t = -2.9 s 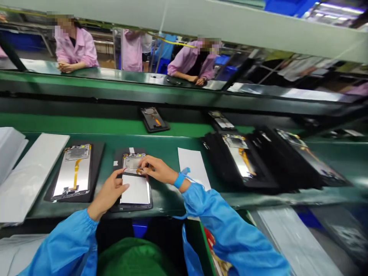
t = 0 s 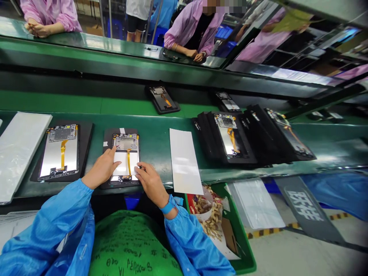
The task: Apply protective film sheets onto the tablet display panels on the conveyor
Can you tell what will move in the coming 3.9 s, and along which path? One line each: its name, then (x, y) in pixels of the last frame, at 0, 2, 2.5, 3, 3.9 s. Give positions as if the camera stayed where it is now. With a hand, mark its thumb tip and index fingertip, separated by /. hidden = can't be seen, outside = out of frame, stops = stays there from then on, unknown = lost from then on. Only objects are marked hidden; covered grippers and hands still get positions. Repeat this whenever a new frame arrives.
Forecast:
tablet display panel on black foam pad: (162, 98) (175, 99) (144, 168) (122, 180) (122, 180)
flat silver battery with wires: (125, 163) (132, 96) stops
stack of long white film sheets: (20, 155) (20, 155) (20, 155) (20, 155) (21, 144)
right hand: (140, 175)/(132, 170) (182, 104)/(187, 104) (162, 185)/(161, 170) (103, 207)/(96, 196) (17, 166)/(19, 157)

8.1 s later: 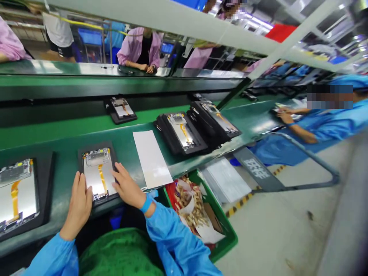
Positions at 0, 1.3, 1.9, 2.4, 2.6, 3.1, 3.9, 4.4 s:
small clear film piece: hidden hidden (153, 176) (152, 174) (152, 175) (153, 173) (97, 158) (96, 161)
left hand: (94, 186)/(87, 171) outside (144, 186)/(153, 181) (143, 188)/(153, 181) (143, 188)/(153, 181) (144, 188)/(153, 181) (93, 191)/(102, 181) (87, 180)/(98, 168)
right hand: (117, 182)/(112, 171) (112, 213)/(109, 206) (159, 175)/(156, 173) (155, 173)/(153, 171) (156, 174)/(154, 170) (156, 175)/(152, 172) (105, 160)/(105, 162) (100, 161)/(100, 163)

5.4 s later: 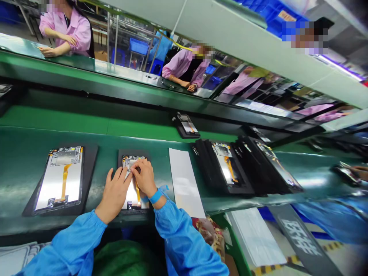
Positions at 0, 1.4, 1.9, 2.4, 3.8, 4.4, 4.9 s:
flat silver battery with wires: hidden outside outside (86, 233) (186, 234) (187, 242) (126, 245)
tan adhesive backing strip: hidden hidden hidden (96, 239) (196, 243) hidden hidden
left hand: (124, 182)/(132, 173) outside unknown

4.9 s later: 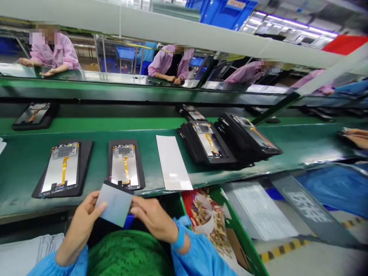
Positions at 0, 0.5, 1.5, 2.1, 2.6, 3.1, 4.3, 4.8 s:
tablet display panel on black foam pad: (125, 165) (125, 165) (125, 165) (125, 165) (125, 165) (124, 163) (137, 112) (137, 112)
tablet display panel on black foam pad: (33, 114) (33, 114) (33, 114) (33, 114) (33, 114) (33, 114) (33, 114) (62, 130)
flat silver battery with wires: (114, 204) (105, 181) (124, 170) (124, 171) (124, 170) (125, 171) (138, 114) (138, 114)
left hand: (106, 200)/(105, 190) (100, 181)/(98, 172) (117, 172)/(118, 162) (115, 171)/(117, 162) (116, 171)/(116, 162) (115, 173)/(114, 164) (114, 104)/(110, 102) unknown
right hand: (134, 204)/(127, 194) (126, 166)/(123, 168) (135, 184)/(130, 168) (135, 181)/(130, 169) stops

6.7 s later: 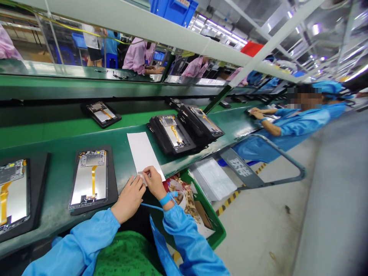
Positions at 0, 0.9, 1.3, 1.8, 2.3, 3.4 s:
small clear film piece: (143, 176) (89, 162) (88, 161) (89, 160) (88, 158) hidden
left hand: (142, 198)/(147, 185) (77, 183)/(87, 173) (77, 179)/(90, 167) (79, 178)/(90, 166) (83, 175)/(90, 166) outside
right hand: (145, 173)/(145, 174) (91, 161)/(95, 158) (92, 160)/(95, 158) (92, 160)/(94, 159) (94, 160)/(93, 156) unknown

